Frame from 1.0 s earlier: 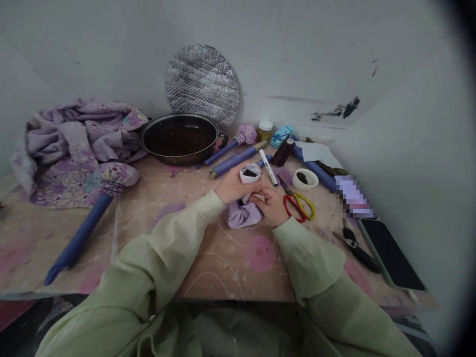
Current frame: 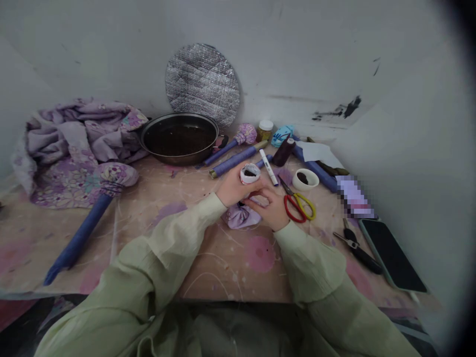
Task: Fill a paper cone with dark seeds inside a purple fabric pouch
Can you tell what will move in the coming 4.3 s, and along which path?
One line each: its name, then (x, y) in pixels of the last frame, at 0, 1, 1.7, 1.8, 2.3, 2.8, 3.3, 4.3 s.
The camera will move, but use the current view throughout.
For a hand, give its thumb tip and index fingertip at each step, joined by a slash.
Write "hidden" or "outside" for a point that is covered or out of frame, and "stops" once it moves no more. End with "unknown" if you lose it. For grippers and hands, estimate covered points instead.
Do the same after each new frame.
white paper cone: (250, 178) (249, 179) (250, 178) (251, 178) (251, 178) (257, 182) (255, 182) (255, 168)
purple fabric pouch: (242, 216) (242, 216) (242, 216) (242, 216) (242, 216) (242, 216) (245, 217) (251, 209)
left hand: (269, 183)/(256, 176) (271, 186)/(258, 176) (270, 185)/(258, 177) (270, 186)/(258, 178) (270, 187)/(259, 178) (275, 191)/(265, 179) (239, 209)/(242, 205) (245, 199)/(249, 197)
right hand: (244, 200)/(248, 198) (246, 198)/(244, 197) (244, 202)/(246, 199) (243, 202)/(246, 199) (246, 201)/(246, 197) (245, 199)/(246, 189) (248, 198)/(247, 192) (247, 181)/(249, 174)

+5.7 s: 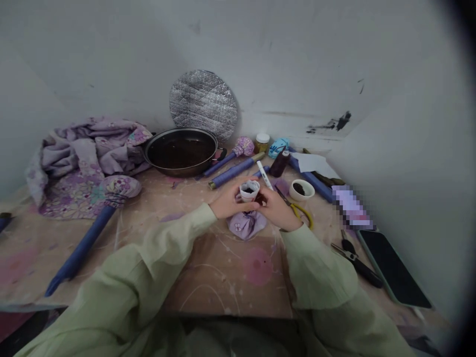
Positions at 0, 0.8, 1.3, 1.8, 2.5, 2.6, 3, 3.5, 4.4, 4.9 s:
white paper cone: (249, 193) (256, 183) stops
left hand: (259, 208)/(257, 181) (273, 190)/(263, 182) stops
right hand: (246, 204)/(246, 195) (249, 207)/(252, 206) stops

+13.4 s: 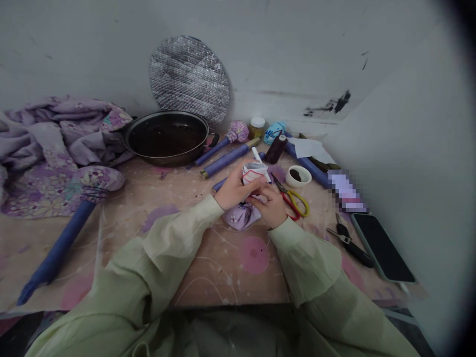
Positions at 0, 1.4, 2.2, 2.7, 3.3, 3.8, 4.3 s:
white paper cone: (253, 175) (252, 174) (251, 174) (250, 173) (250, 173) (254, 177) (257, 184)
left hand: (267, 178)/(260, 168) (266, 179)/(260, 166) (265, 178)/(259, 167) (263, 177)/(257, 166) (265, 178)/(258, 166) (271, 183)/(263, 172) (242, 174)/(246, 177)
right hand: (246, 196)/(247, 196) (248, 196)/(248, 195) (246, 205)/(244, 199) (245, 205)/(243, 204) (247, 206)/(244, 206) (243, 202)/(247, 195) (246, 199)/(245, 194)

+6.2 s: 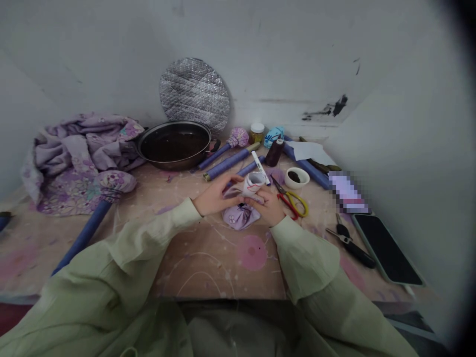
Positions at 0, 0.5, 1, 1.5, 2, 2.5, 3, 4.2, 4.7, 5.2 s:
white paper cone: (254, 184) (252, 180) (246, 199) (244, 193) (246, 195) (245, 193) (245, 189) (246, 195) stops
small white bowl of dark seeds: (297, 178) (297, 178) (297, 178) (297, 178) (296, 179) (297, 175) (269, 182) (265, 185) stops
left hand: (244, 202)/(246, 184) (268, 191)/(262, 185) (262, 213)/(254, 201) (261, 206)/(252, 197) (259, 206)/(251, 200) (259, 205)/(257, 190) (258, 200)/(253, 192) (261, 207)/(260, 192) stops
right hand: (244, 199)/(242, 196) (243, 201)/(245, 189) (247, 202)/(247, 206) (244, 204)/(244, 204) (288, 181)/(313, 169) (283, 180)/(302, 169) (259, 198)/(269, 164) (262, 202)/(259, 169) unknown

